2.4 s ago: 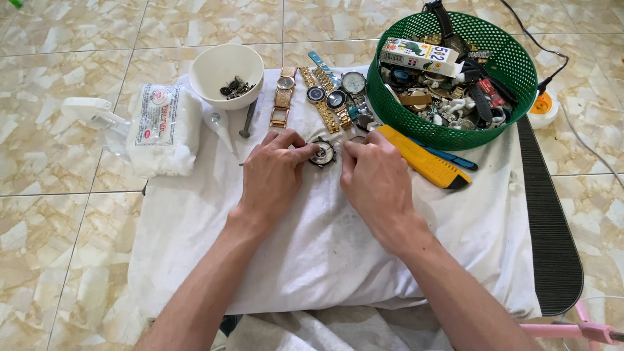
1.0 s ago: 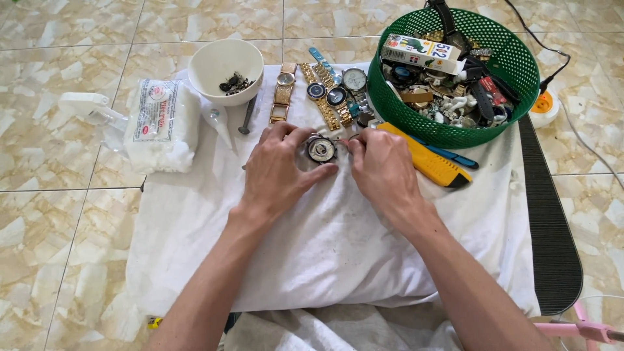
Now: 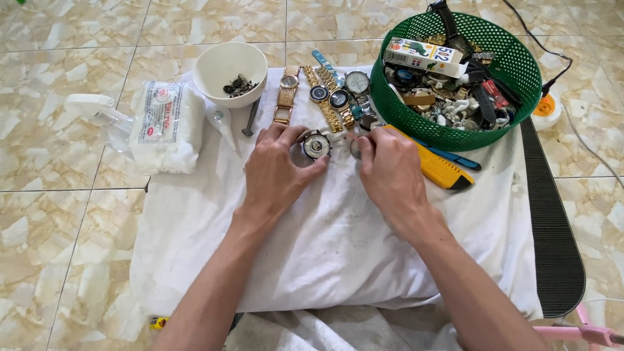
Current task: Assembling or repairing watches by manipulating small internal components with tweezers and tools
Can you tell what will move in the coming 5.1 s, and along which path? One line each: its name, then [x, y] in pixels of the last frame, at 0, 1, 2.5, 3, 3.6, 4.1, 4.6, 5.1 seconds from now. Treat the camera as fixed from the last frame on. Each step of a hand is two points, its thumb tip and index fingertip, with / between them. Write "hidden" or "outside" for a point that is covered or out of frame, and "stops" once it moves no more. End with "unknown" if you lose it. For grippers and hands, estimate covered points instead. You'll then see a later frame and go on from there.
watch movement with black dial: [316, 145] [317, 139] [316, 137] [317, 137] [319, 138] [320, 142] [306, 114] [305, 107]
silver metal tweezers: [300, 137] [297, 139] [296, 140] [296, 141] [297, 146] [296, 148] [282, 119] [293, 133]
pink tweezers: hidden [338, 141] [345, 143] [339, 144] [344, 143] [334, 149] [352, 166] [357, 162]
left hand: [329, 157]/[306, 133] [324, 155]/[308, 126] [323, 152]/[305, 108] [326, 148]/[307, 106] [317, 146]/[304, 108] [314, 143]/[310, 132] [295, 114]/[294, 106] [329, 135]/[309, 119]
right hand: [363, 140]/[362, 147] [350, 147]/[343, 150] [360, 145]/[350, 146] [345, 154]/[340, 151] [350, 148]/[349, 148] [346, 151]/[345, 153] [345, 159]/[347, 151] [351, 158]/[355, 146]

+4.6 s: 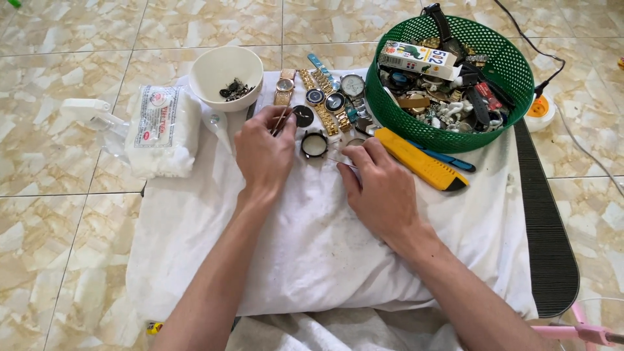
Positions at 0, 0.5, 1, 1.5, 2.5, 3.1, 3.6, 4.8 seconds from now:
silver metal tweezers: [279, 122] [290, 135] [301, 148] [303, 149] [298, 149] [285, 121] [283, 129] [277, 163]
pink tweezers: [349, 168] [353, 164] [368, 160] [366, 152] [338, 146] [339, 148] [339, 145] [317, 147]
left hand: [291, 117]/[291, 109] [326, 137]/[306, 121] [328, 163]/[308, 137] [335, 163]/[313, 132] [321, 166]/[311, 143] [285, 128]/[286, 119] [290, 129]/[288, 120] [294, 137]/[299, 145]
right hand: [342, 161]/[344, 153] [348, 160]/[351, 147] [369, 164]/[371, 155] [367, 159]/[372, 151] [345, 150]/[342, 143] [341, 152]/[345, 145] [347, 152]/[350, 142] [328, 147]/[320, 133]

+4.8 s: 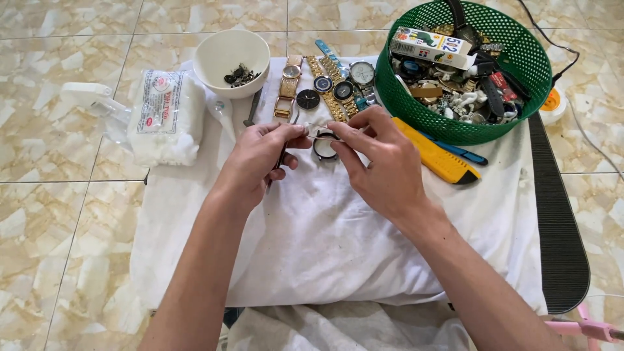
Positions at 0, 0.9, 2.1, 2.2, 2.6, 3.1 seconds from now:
silver metal tweezers: [282, 154] [273, 155] [281, 144] [285, 135] [305, 149] [316, 131]
pink tweezers: [327, 137] [311, 105] [312, 100] stops
small white cotton wad: [310, 129] [284, 119] [279, 104] [282, 99] [259, 89] [298, 117]
left hand: [300, 127]/[305, 137] [281, 119]/[286, 123] [274, 105]/[280, 105] [280, 101]/[288, 102] [250, 93]/[263, 91] [291, 116]/[298, 119]
right hand: [335, 139]/[327, 123] [322, 110]/[313, 102] [296, 127]/[295, 127] [280, 150]/[284, 130] [318, 159]/[311, 150] [330, 140]/[322, 136]

